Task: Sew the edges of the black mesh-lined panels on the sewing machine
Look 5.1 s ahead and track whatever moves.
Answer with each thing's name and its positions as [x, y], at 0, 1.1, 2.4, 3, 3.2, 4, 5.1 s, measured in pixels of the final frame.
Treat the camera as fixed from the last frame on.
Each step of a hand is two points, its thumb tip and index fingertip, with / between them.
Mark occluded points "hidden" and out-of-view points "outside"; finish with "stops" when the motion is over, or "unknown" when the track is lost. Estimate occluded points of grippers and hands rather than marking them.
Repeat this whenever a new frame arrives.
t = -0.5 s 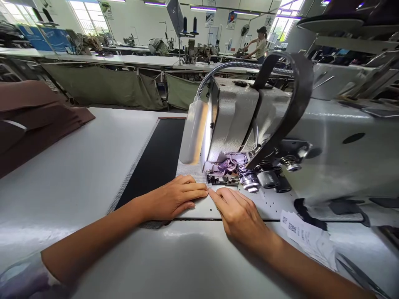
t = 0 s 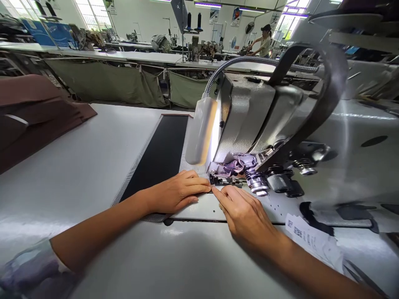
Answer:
black and grey mesh panel with brown trim: [173, 149] [161, 160] [150, 188] [143, 201] [142, 203] [143, 203] [142, 196]
left hand: [200, 200]/[214, 193] [205, 199]/[216, 190] [211, 201]/[218, 191] [207, 270]/[217, 227] [205, 271]/[219, 223] [202, 275]/[220, 219] [209, 270]/[219, 274]
right hand: [229, 203]/[213, 189] [234, 224]/[216, 203] [234, 222]/[214, 201] [215, 256]/[215, 259] [210, 266]/[212, 267] [212, 262]/[215, 270] [224, 220]/[232, 220]

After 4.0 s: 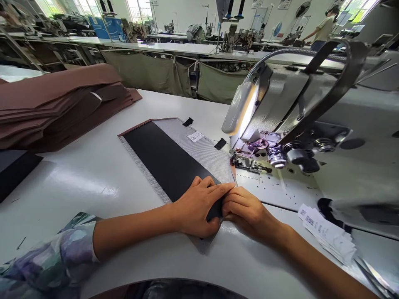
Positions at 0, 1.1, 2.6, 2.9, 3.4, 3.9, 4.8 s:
black and grey mesh panel with brown trim: [178, 162] [177, 158] [177, 158] [177, 158] [179, 155] [182, 147] [184, 136]
left hand: [215, 219]/[235, 185] [221, 217]/[228, 221] [222, 211]/[218, 222] [222, 211]/[218, 221] [222, 207]/[219, 217] [223, 190]/[219, 198] [224, 174]/[219, 179]
right hand: [225, 211]/[226, 216] [237, 192]/[245, 192] [239, 194]/[239, 199] [235, 199]/[232, 204] [240, 202]/[232, 191] [239, 183]/[232, 176] [238, 176]/[232, 165]

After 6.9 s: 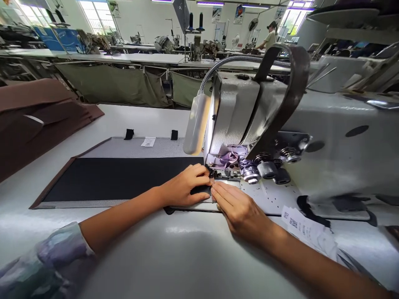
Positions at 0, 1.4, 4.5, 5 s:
black and grey mesh panel with brown trim: [136, 172] [140, 166] outside outside
right hand: [224, 202]/[211, 191] [228, 196]/[217, 194] outside outside

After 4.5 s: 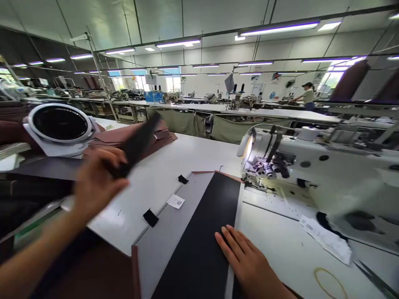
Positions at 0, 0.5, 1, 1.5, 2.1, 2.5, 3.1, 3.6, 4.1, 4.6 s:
black and grey mesh panel with brown trim: [196, 228] [200, 217] [203, 221] [205, 219] [207, 217] stops
narrow black fabric strip: hidden [215, 205] [208, 201] [230, 223] [230, 219] [232, 219] stops
right hand: [231, 253]/[216, 235] [237, 258]/[224, 238] [241, 256]/[224, 238] [232, 252]/[234, 253] [241, 253]/[236, 252] [246, 252]/[232, 236] [246, 254]/[230, 236] [248, 251]/[234, 232] stops

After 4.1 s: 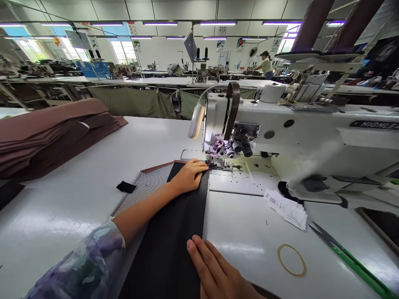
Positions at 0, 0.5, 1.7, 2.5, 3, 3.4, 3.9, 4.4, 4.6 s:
black and grey mesh panel with brown trim: [159, 233] [159, 233] [160, 228] [162, 221] [161, 226] [162, 221] [167, 205] [168, 197] [169, 191]
narrow black fabric strip: [193, 226] [194, 225] [195, 223] [197, 219] [199, 221] [199, 216] [198, 209] [200, 205] [200, 203]
left hand: [201, 172]/[211, 170] [201, 173]/[211, 170] [204, 173]/[210, 172] [207, 172]/[210, 169] [206, 190]/[209, 176] [205, 188]/[209, 175] [200, 185]/[210, 176] stops
right hand: [210, 274]/[190, 251] [209, 274]/[191, 252] [212, 272]/[193, 250] [215, 257]/[204, 252] [213, 268]/[207, 259] [214, 261]/[204, 250] [212, 261]/[203, 249] [215, 257]/[204, 245] [215, 254]/[203, 243]

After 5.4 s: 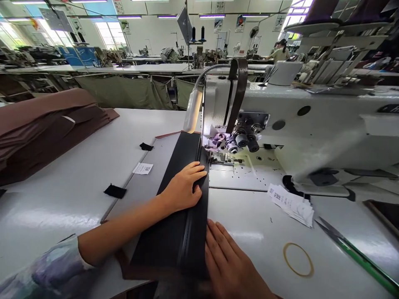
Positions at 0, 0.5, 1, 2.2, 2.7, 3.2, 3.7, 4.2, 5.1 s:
black and grey mesh panel with brown trim: [170, 174] [172, 166] [176, 158] [177, 142] [178, 140] [178, 140] [178, 137] [178, 134] [178, 130]
narrow black fabric strip: [199, 183] [200, 170] [202, 163] [202, 149] [202, 149] [202, 149] [202, 147] [202, 146] [200, 141]
left hand: [194, 186]/[209, 173] [194, 188]/[210, 175] [194, 189]/[209, 176] [197, 173]/[209, 171] [201, 181]/[209, 181] [201, 182]/[211, 179] [200, 178]/[210, 176] [200, 170]/[209, 171] [200, 160]/[208, 163]
right hand: [216, 261]/[202, 244] [201, 270]/[200, 244] [193, 265]/[201, 224] [201, 204]/[203, 182] [223, 197]/[214, 185] [215, 196]/[207, 180] [213, 192]/[206, 178] [210, 186]/[208, 171] [220, 202]/[213, 182]

